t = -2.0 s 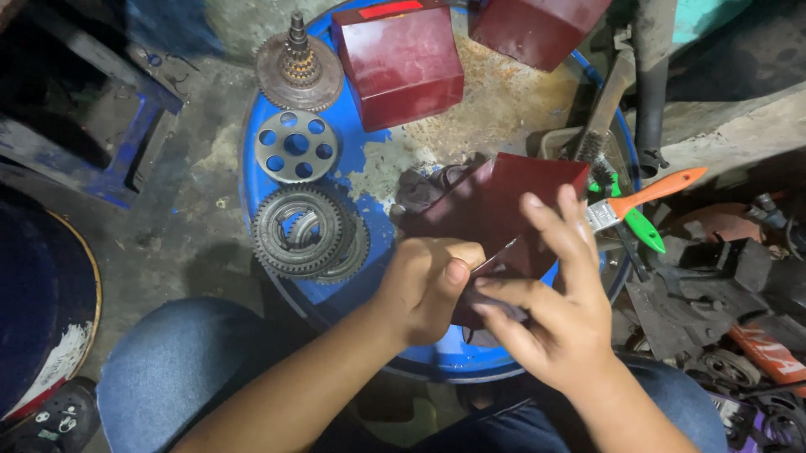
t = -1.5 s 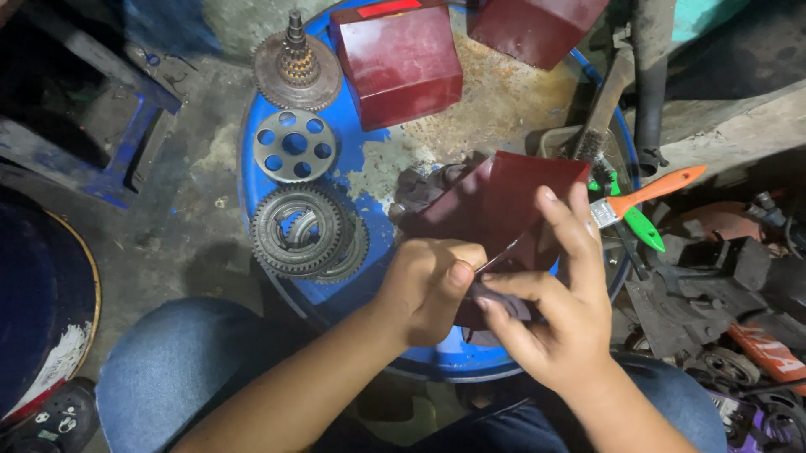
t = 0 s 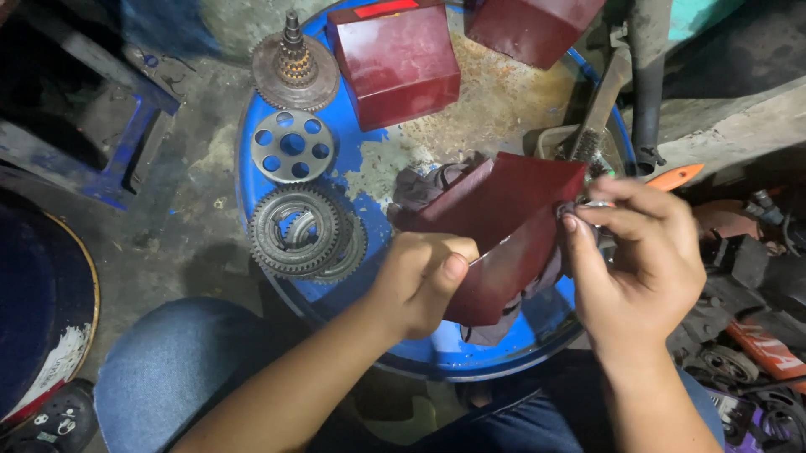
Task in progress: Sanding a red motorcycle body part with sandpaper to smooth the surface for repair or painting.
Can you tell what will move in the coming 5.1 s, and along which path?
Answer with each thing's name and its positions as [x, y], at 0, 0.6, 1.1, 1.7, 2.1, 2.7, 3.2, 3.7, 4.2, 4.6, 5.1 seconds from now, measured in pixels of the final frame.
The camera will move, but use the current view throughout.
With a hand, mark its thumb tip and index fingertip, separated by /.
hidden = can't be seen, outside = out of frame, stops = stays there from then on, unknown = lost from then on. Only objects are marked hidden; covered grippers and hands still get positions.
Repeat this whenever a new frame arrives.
red open metal box: [496, 229] [482, 222] [498, 227] [491, 227] [480, 219] [487, 222] [471, 214] [485, 220] stops
purple-grey piece of sandpaper: [569, 214] [522, 229] [556, 205] [546, 203] [487, 269] [554, 193] [527, 204] [558, 194] [568, 188] [575, 183] [554, 199]
left hand: [461, 258]/[432, 285] [414, 211]/[414, 257] [460, 253]/[427, 280] [450, 239]/[419, 272] [422, 213]/[404, 254] [454, 233]/[418, 268] [416, 203]/[398, 240] [451, 228]/[417, 264] [465, 228]/[426, 277] [470, 229]/[431, 282] [458, 224]/[428, 279]
right hand: [575, 210]/[585, 212] [533, 257]/[517, 235] [577, 226]/[557, 203] [560, 225]/[556, 206] [480, 305]/[470, 290] [564, 220]/[567, 174] [521, 225]/[527, 176] [565, 214]/[573, 176] [526, 210]/[511, 206] [584, 203]/[588, 170] [528, 210]/[514, 207]

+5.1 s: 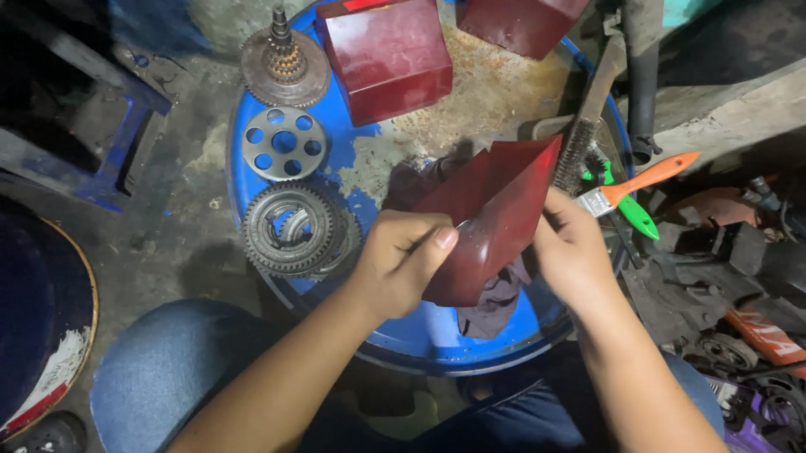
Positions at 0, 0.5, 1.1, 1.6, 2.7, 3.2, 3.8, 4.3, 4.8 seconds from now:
red open metal box: [485, 216] [473, 208] [481, 206] [479, 207] [483, 213] [474, 206] [481, 207] [477, 201] [476, 200]
purple-grey piece of sandpaper: [549, 191] [526, 209] [502, 233] [510, 238] [526, 217] [512, 231] [523, 218] [497, 230] [507, 230]
left hand: [451, 219]/[424, 275] [427, 201]/[424, 263] [445, 226]/[416, 260] [443, 223]/[413, 258] [469, 242]/[431, 274] [441, 221]/[422, 261] [463, 246]/[434, 277] [441, 226]/[429, 266] [448, 226]/[420, 265]
right hand: [523, 203]/[509, 201] [518, 253]/[513, 225] [506, 276]/[480, 245] [510, 289]/[499, 253] [516, 284]/[523, 203] [511, 311]/[499, 229] [510, 288]/[508, 198] [490, 328]/[474, 236] [617, 213]/[750, 178]

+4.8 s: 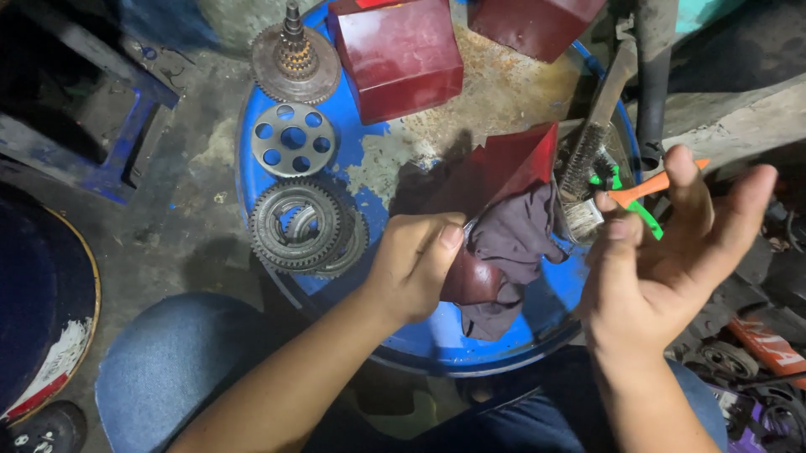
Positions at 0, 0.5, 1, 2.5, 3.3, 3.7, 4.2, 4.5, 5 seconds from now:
red open metal box: [486, 201] [485, 202] [491, 209] [506, 221] [502, 214] [513, 224] [499, 213] [508, 221] [506, 222]
purple-grey piece of sandpaper: [516, 232] [510, 233] [478, 274] [578, 205] [495, 269] [584, 206] [475, 287] [548, 231] [554, 224]
left hand: [458, 226]/[428, 265] [455, 229]/[429, 266] [445, 238]/[439, 272] [481, 287]/[465, 292] [464, 257]/[459, 288] [491, 281]/[474, 297] [451, 246]/[444, 279] [476, 268]/[456, 289] [462, 259]/[440, 279]
right hand: [626, 218]/[763, 186] [487, 280]/[519, 223] [474, 316]/[472, 296] [583, 213]/[587, 201] [496, 296]/[498, 281] [592, 212]/[593, 209] [472, 328]/[472, 313] [548, 240]/[556, 232] [556, 236]/[561, 226]

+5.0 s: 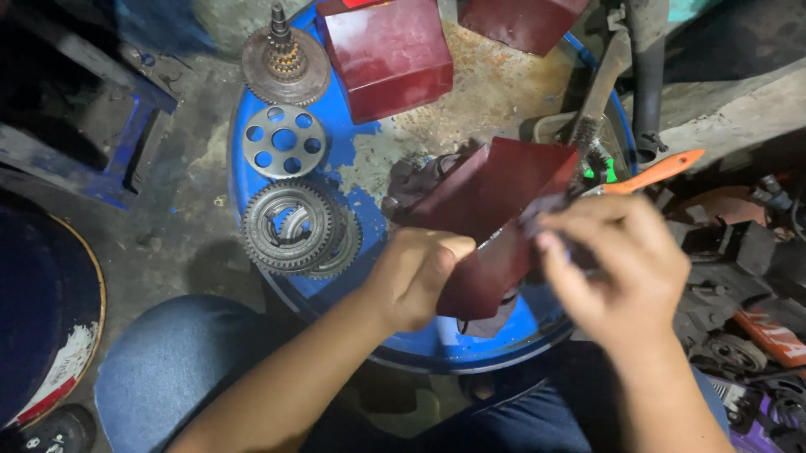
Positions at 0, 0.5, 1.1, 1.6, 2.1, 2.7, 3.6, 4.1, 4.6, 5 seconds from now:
purple-grey piece of sandpaper: [542, 219] [474, 275] [517, 240] [500, 252] [464, 289] [548, 221] [580, 210] [476, 279] [507, 251] [590, 195]
left hand: [446, 256]/[430, 276] [437, 249]/[430, 282] [454, 269]/[441, 295] [462, 262]/[442, 288] [454, 244]/[433, 281] [476, 271]/[438, 293] [480, 295]/[439, 301] [438, 249]/[416, 278] [459, 267]/[431, 293] [470, 282]/[432, 298]
right hand: [544, 231]/[549, 220] [467, 317]/[466, 300] [520, 259]/[517, 250] [504, 273]/[504, 259] [469, 329]/[460, 309] [549, 229]/[555, 224] [585, 209]/[590, 204] [492, 322]/[480, 303] [511, 277]/[513, 264] [596, 204]/[598, 198]

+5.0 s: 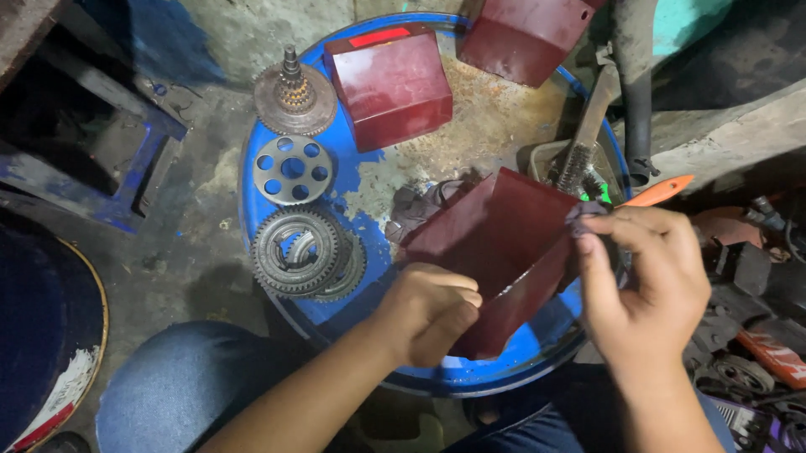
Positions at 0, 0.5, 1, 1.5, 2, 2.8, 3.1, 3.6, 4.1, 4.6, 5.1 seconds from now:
red open metal box: [501, 249] [483, 236] [495, 246] [485, 237] [493, 246] [490, 239] [495, 247] [487, 237] [496, 246] [487, 235] [494, 244]
purple-grey piece of sandpaper: [584, 220] [464, 308] [547, 236] [458, 310] [555, 234] [504, 272] [559, 234] [467, 305] [559, 237] [470, 303] [540, 249]
left hand: [472, 305]/[435, 321] [428, 262]/[416, 295] [460, 306]/[437, 314] [434, 265]/[423, 294] [471, 322]/[435, 316] [459, 304]/[430, 314] [470, 316]/[433, 315] [439, 280]/[425, 304] [470, 305]/[432, 317] [443, 285]/[430, 310] [475, 302]/[438, 323]
right hand: [591, 229]/[592, 223] [450, 359]/[438, 343] [555, 243]/[553, 235] [447, 357]/[440, 348] [558, 242]/[560, 236] [502, 300]/[503, 290] [559, 243]/[564, 236] [461, 354]/[444, 342] [557, 249]/[565, 246] [472, 353]/[453, 339] [532, 263]/[539, 261]

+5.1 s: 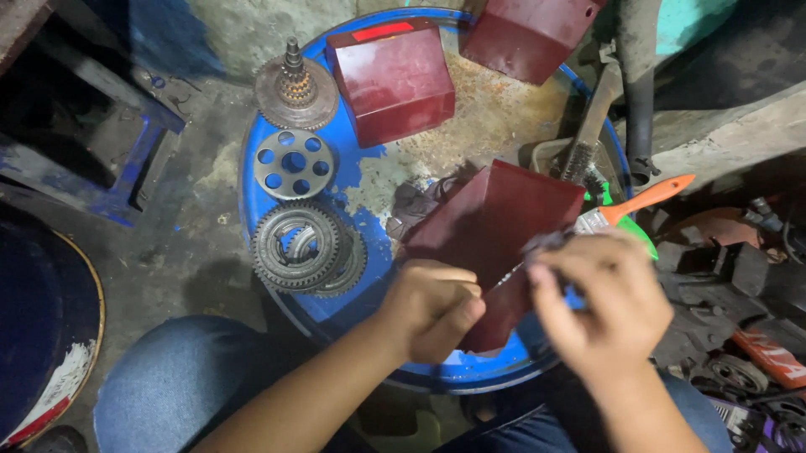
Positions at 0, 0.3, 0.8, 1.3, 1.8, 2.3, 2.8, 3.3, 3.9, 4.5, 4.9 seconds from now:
purple-grey piece of sandpaper: [544, 248] [474, 298] [565, 235] [463, 310] [576, 231] [477, 299] [566, 241] [569, 253] [488, 296] [598, 219] [509, 267]
left hand: [479, 300]/[440, 321] [453, 272]/[432, 304] [476, 324]/[446, 320] [433, 282]/[423, 301] [481, 309]/[443, 319] [441, 296]/[431, 310] [500, 330]/[465, 331] [508, 329]/[471, 336] [466, 296]/[438, 312] [495, 331]/[452, 327] [447, 272]/[424, 300]
right hand: [536, 262]/[543, 260] [462, 348]/[455, 333] [564, 245]/[571, 241] [441, 354]/[436, 349] [576, 234]/[582, 234] [463, 347]/[463, 328] [563, 255]/[567, 244] [572, 254]/[572, 248] [483, 320]/[494, 306] [610, 216]/[610, 216] [495, 302]/[499, 292]

